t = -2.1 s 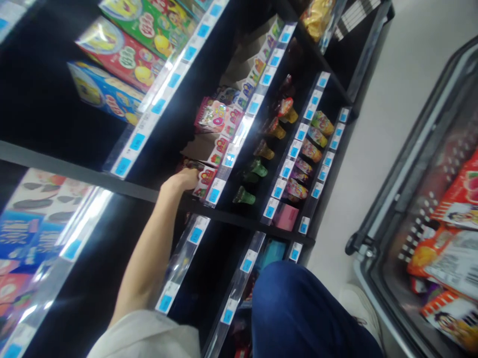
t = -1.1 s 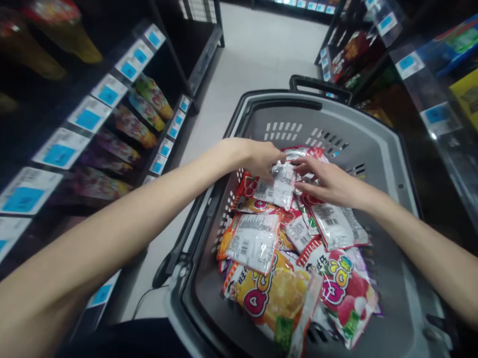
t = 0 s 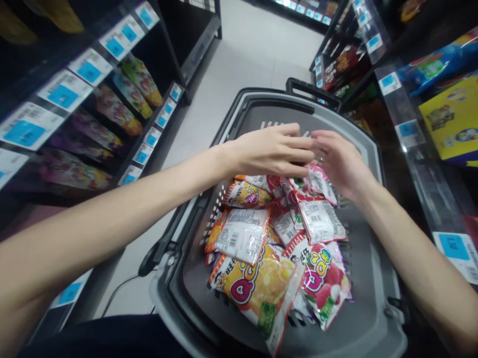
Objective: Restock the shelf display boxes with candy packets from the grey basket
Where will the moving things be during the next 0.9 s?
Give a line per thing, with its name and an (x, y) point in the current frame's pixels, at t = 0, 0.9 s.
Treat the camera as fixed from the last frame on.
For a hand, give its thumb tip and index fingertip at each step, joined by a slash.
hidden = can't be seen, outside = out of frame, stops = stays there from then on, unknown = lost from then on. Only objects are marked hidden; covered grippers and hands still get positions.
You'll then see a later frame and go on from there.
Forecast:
red and white lychee QQ candy packet: (300, 173) (315, 140)
left hand: (301, 169)/(297, 180) (287, 144)/(304, 134)
right hand: (311, 140)/(314, 137) (335, 121)/(333, 129)

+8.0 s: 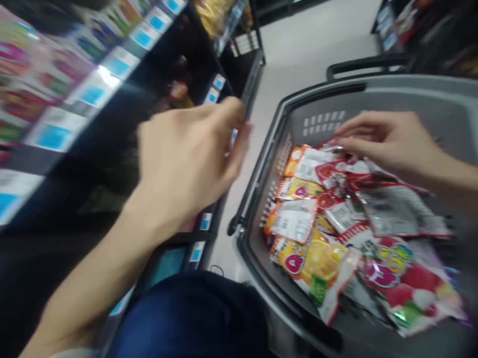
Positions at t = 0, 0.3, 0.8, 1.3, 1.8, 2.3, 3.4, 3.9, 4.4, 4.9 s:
red and white lychee QQ candy packet: (400, 211) (400, 211) (400, 211) (369, 184) (359, 130) (344, 110) (343, 106) (348, 79) (336, 76) (336, 78)
left hand: (248, 121)/(230, 127) (320, 146)/(324, 143) (316, 175)/(322, 174) (322, 168)/(329, 159) (345, 121)/(356, 113) (322, 87)/(332, 98) (326, 96)/(329, 98) (352, 84)/(358, 104) (302, 61)/(346, 71) (315, 54)/(346, 71)
right hand: (340, 145)/(342, 137) (338, 142)/(341, 135) (352, 168)/(343, 171) (351, 161)/(341, 166) (384, 108)/(389, 89) (343, 156)/(347, 134) (342, 145)/(350, 127) (337, 150)/(345, 105) (351, 151)/(351, 142) (351, 152)/(349, 142)

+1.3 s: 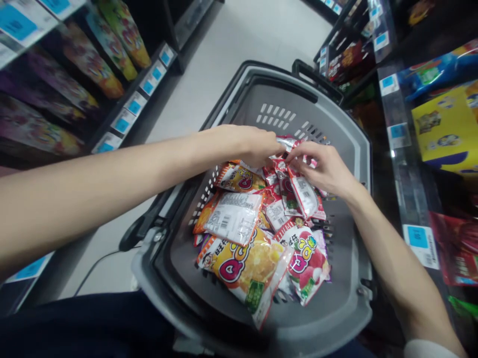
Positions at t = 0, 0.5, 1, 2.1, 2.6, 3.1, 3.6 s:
red and white lychee QQ candy packet: (300, 186) (309, 137) (309, 111) (309, 106) (328, 78) (332, 63) (331, 66)
left hand: (268, 162)/(274, 155) (306, 123)/(311, 120) (299, 73)/(302, 93) (298, 86)/(297, 91) (334, 86)/(323, 112) (305, 12)/(344, 64) (328, 11)/(342, 65)
right hand: (296, 163)/(287, 165) (337, 125)/(337, 111) (296, 157)/(299, 136) (298, 146)/(304, 130) (304, 150)/(320, 105) (308, 155)/(316, 147) (308, 156)/(315, 146)

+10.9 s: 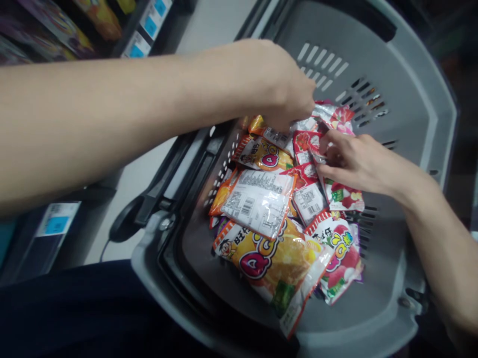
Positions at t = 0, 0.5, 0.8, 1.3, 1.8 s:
red and white lychee QQ candy packet: (318, 118) (322, 119) (325, 120) (363, 117) (330, 130)
left hand: (285, 127)/(288, 115) (295, 130)/(309, 112) (293, 129)/(304, 120) (387, 134)/(339, 128) (345, 117)/(346, 122)
right hand: (316, 166)/(319, 155) (310, 160)/(312, 158) (322, 156)/(331, 156) (389, 88)/(402, 101) unknown

